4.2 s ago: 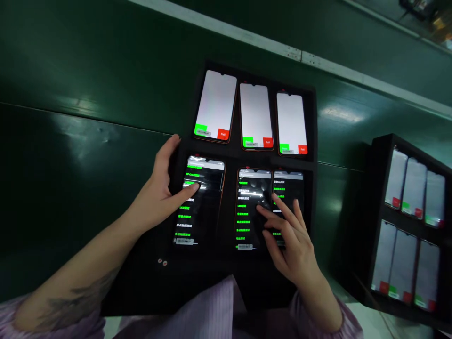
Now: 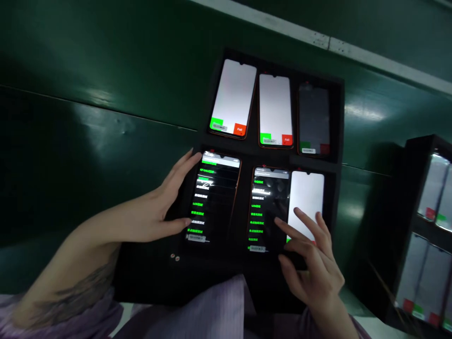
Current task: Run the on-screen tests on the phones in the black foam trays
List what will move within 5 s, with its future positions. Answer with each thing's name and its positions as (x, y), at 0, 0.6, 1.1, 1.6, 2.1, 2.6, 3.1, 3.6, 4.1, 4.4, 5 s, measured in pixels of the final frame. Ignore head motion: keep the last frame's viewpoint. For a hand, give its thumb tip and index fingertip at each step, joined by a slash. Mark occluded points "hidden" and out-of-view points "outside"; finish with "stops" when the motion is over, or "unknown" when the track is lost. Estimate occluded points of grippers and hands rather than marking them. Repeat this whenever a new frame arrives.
left hand: (191, 205)/(193, 152) (193, 213)/(187, 152) (168, 175)/(171, 152) (159, 169)/(143, 194) (160, 170)/(140, 197) (163, 172)/(140, 198) (163, 171)/(139, 198) (162, 171)/(137, 198) (161, 172)/(137, 198) (162, 171)/(137, 198) (163, 172)/(143, 197)
right hand: (279, 247)/(280, 254) (297, 252)/(293, 263) (241, 191)/(237, 191) (217, 173)/(215, 166) (191, 191)/(200, 183) (174, 262)/(190, 264) (186, 265)/(200, 274) (217, 266)/(224, 282) (225, 249)/(231, 268) (232, 217)/(234, 228) (232, 176)/(230, 174)

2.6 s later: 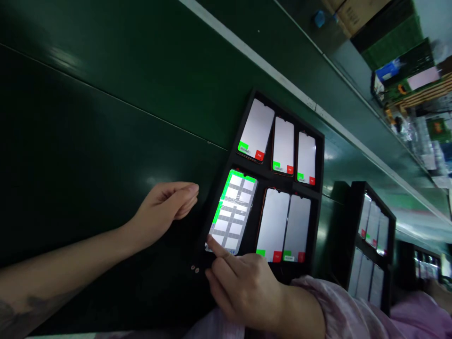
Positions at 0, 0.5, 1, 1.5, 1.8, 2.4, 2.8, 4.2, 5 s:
right hand: (210, 275)/(211, 277) (216, 278)/(218, 288) (240, 278)/(240, 294) (248, 261)/(248, 279) (253, 232)/(252, 242) (257, 197)/(251, 193) (243, 211)/(239, 206) (245, 258)/(249, 275) (223, 236)/(226, 243)

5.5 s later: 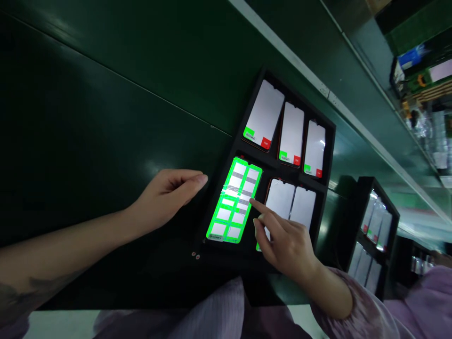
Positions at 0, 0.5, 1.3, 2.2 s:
left hand: (205, 177)/(178, 196) (207, 176)/(183, 196) (206, 177)/(180, 195) (202, 170)/(200, 168)
right hand: (257, 219)/(255, 229) (233, 202)/(233, 207) (259, 206)/(254, 214) (332, 237)/(322, 241)

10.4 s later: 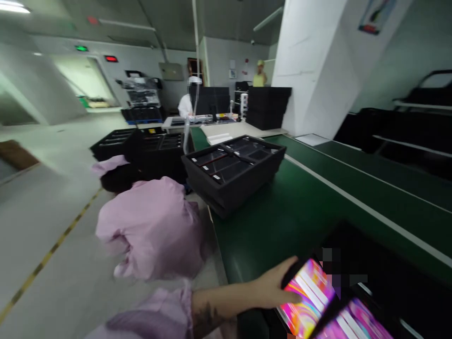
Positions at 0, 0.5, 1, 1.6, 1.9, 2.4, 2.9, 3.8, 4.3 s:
black foam tray of phones: (357, 297) outside outside outside outside stops
left hand: (314, 315)/(299, 259) outside/(299, 292) (340, 317)/(322, 280) (368, 318)/(365, 306) (382, 336)/(375, 323) outside/(358, 324) outside/(340, 323) outside/(347, 300) outside/(352, 302)

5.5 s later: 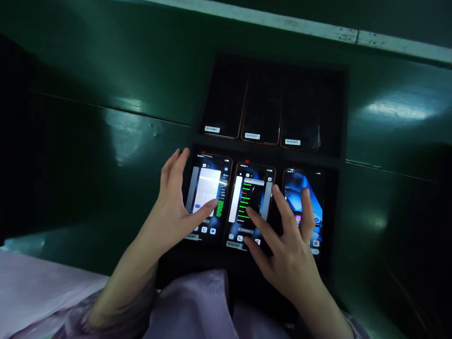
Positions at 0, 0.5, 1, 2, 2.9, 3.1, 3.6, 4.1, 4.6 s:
left hand: (217, 193)/(188, 145) (206, 187)/(181, 145) (210, 189)/(179, 145) (222, 197)/(180, 142) (190, 209)/(180, 161) (190, 213)/(180, 162) (190, 216)/(182, 164) (188, 217)/(183, 167) (192, 216)/(184, 167)
right hand: (250, 230)/(247, 211) (259, 232)/(258, 215) (261, 232)/(259, 215) (263, 232)/(259, 217) (226, 235)/(219, 234) (223, 236)/(216, 235) stops

